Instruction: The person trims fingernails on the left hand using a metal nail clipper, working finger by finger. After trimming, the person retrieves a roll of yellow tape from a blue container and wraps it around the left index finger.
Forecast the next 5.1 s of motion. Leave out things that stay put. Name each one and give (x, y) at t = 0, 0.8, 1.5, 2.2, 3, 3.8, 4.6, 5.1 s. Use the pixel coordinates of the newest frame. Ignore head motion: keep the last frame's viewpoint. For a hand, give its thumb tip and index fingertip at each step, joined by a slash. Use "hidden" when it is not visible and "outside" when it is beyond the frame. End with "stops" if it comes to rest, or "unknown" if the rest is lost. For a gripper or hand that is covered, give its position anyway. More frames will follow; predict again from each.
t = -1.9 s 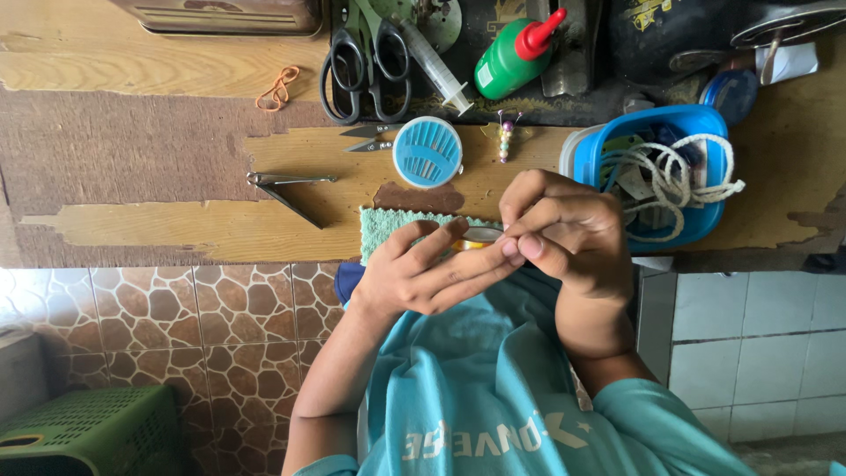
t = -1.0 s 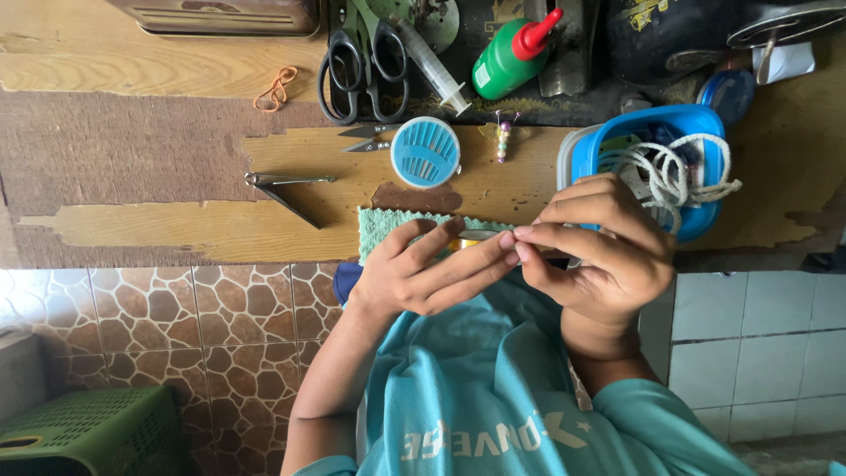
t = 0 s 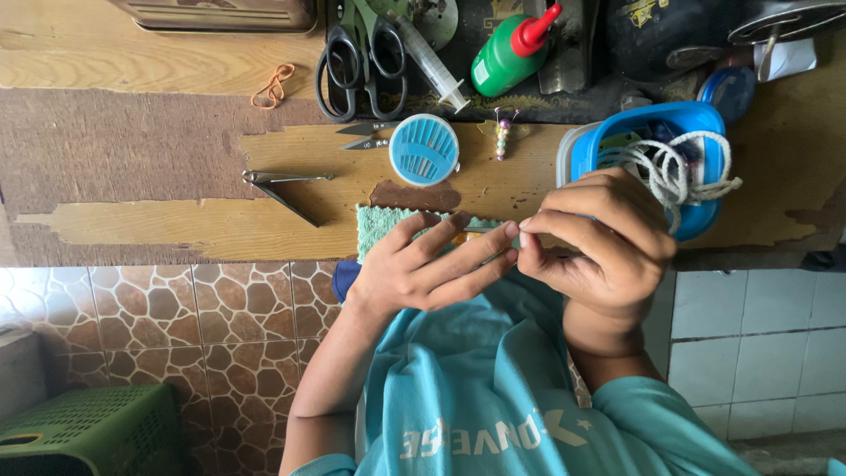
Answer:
left hand: (480, 250)/(513, 249) (475, 233)/(526, 253) (477, 241)/(520, 246) (471, 234)/(527, 259) (471, 239)/(534, 268) (486, 251)/(532, 265) (479, 244)/(512, 255) (476, 242)/(508, 243)
right hand: (514, 213)/(532, 213) (528, 283)/(523, 246) (522, 256)/(523, 248) (526, 273)/(520, 256) (536, 270)/(536, 275) (527, 260)/(532, 274) (528, 245)/(523, 241) (495, 253)/(502, 209)

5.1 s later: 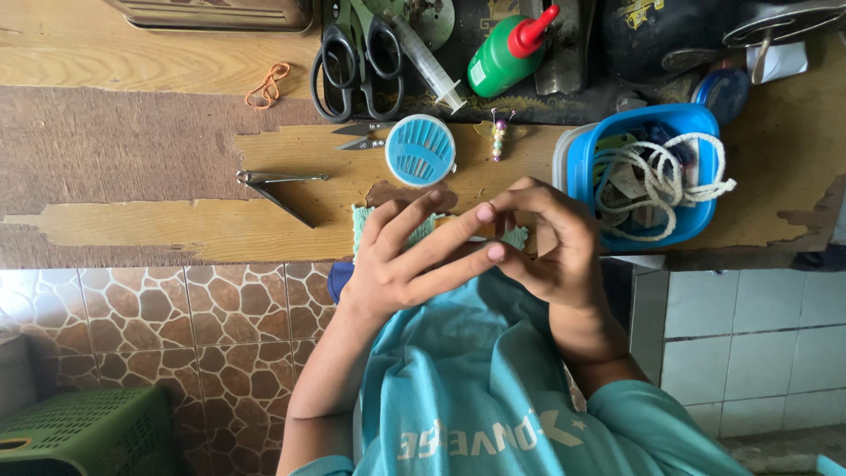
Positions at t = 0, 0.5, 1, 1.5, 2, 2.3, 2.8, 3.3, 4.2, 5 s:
roll of yellow tape: (465, 227) (477, 210) (473, 212) (476, 222) (479, 232) (480, 234) (476, 229) (459, 205) (442, 224) (442, 244)
left hand: (469, 239)/(502, 239) (476, 240)/(517, 224) (471, 231)/(513, 221) (463, 236)/(511, 238) (470, 250)/(508, 255) (475, 255)/(506, 260) (474, 253)/(508, 254) (453, 215)/(517, 239) (472, 259)/(434, 179) (470, 266)/(444, 210)
right hand: (488, 249)/(495, 206) (499, 215)/(499, 187) (495, 219)/(493, 194) (505, 236)/(501, 201) (500, 238)/(506, 221) (506, 242)/(510, 228) (510, 237)/(502, 216) (513, 264)/(505, 234) (487, 267)/(479, 245) (478, 267)/(476, 257)

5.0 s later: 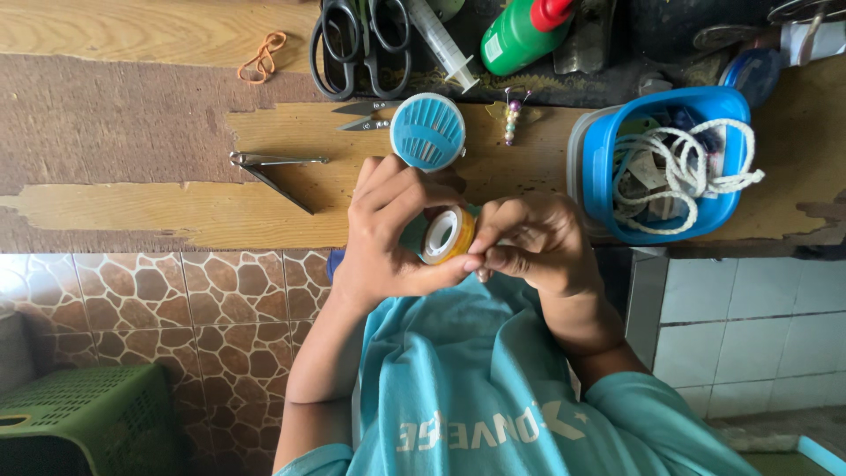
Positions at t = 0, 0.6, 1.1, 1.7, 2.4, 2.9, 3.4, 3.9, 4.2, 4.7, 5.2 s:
roll of yellow tape: (448, 234) (435, 215) (435, 217) (436, 220) (436, 210) (431, 215) (434, 218) (438, 216) (438, 216) (440, 222) (443, 229)
left hand: (478, 259)/(450, 198) (480, 225)/(433, 176) (484, 224)/(426, 180) (485, 220)/(424, 182) (479, 215)/(426, 175) (476, 217)/(419, 185) (480, 222)/(420, 185) (478, 221)/(424, 183) (481, 223)/(424, 182) (482, 235)/(434, 188) (476, 246)/(442, 196)
right hand: (486, 259)/(483, 249) (482, 243)/(485, 229) (486, 239)/(485, 224) (484, 234)/(491, 227) (486, 228)/(494, 222) (489, 232)/(489, 222) (480, 229)/(491, 222) (486, 226)/(497, 221) (487, 227)/(498, 225) (490, 241)/(493, 233) (482, 257)/(490, 248)

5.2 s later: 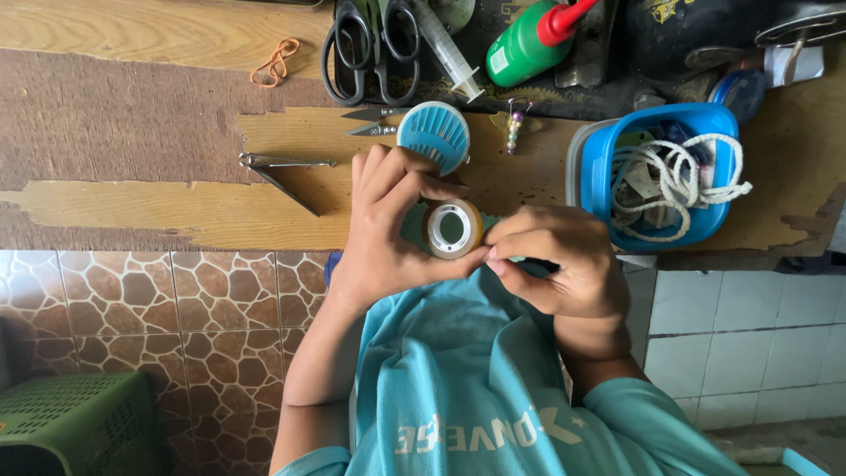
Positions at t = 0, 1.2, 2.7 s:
left hand: (483, 247)/(453, 197) (477, 253)/(448, 202) (475, 269)/(460, 219)
right hand: (489, 257)/(499, 248) (490, 265)/(495, 249) (492, 282)/(498, 265)

